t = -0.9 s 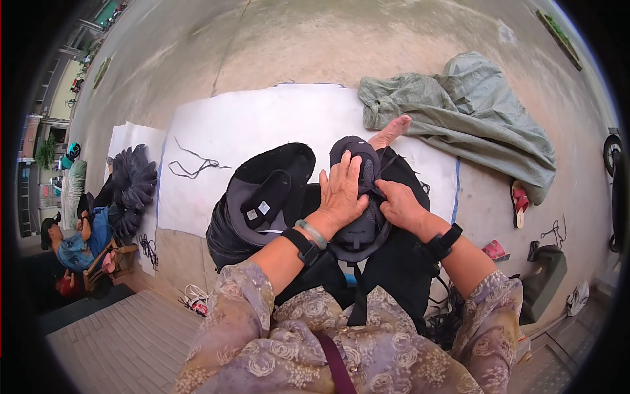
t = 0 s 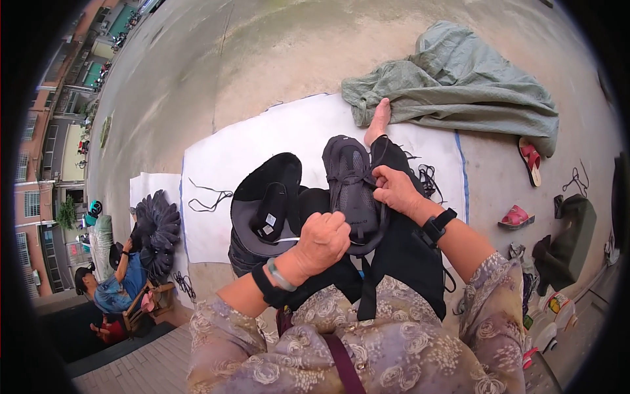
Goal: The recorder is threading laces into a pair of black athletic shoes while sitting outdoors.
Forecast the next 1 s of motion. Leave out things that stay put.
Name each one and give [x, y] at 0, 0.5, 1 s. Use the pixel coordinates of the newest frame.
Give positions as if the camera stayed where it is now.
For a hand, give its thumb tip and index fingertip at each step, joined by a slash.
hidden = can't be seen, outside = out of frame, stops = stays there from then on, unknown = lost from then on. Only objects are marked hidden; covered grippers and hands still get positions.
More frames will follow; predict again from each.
black shoelace: [346, 184] [336, 218] [337, 185]
left hand: [340, 237]/[335, 239] [297, 291]/[289, 288] [340, 194]/[331, 179]
right hand: [375, 195]/[374, 181] [369, 193]/[365, 175] [346, 184]/[343, 174]

